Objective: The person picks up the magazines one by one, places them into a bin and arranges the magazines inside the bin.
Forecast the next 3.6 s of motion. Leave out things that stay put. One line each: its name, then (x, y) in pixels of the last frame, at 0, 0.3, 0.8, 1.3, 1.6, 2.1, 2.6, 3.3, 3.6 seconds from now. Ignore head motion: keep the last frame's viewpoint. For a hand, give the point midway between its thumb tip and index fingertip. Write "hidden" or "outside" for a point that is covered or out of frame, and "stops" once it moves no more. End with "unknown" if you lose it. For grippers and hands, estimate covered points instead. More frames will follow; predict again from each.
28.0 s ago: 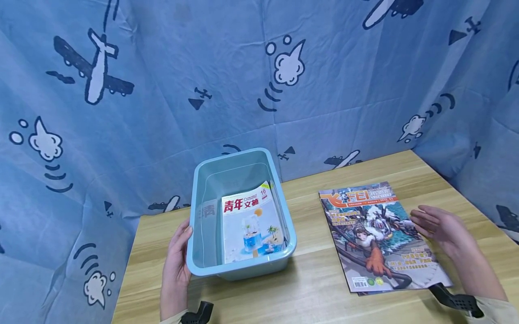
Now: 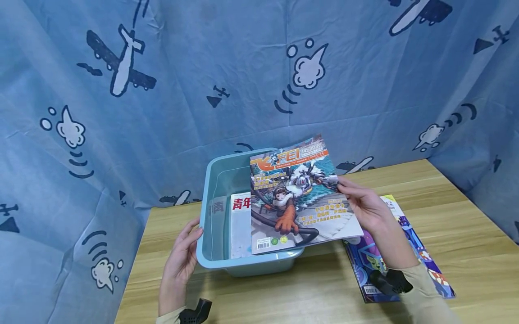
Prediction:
magazine with orange FEI title and illustrated cover: (300, 193) (300, 194) (299, 194) (292, 195) (289, 195) (281, 196) (277, 196) (272, 196) (269, 197)
left hand: (212, 222) (218, 220) (224, 216) stops
right hand: (346, 180) (346, 180) (345, 178) (339, 181) (336, 181) (327, 180) (321, 180) (315, 179) (312, 179)

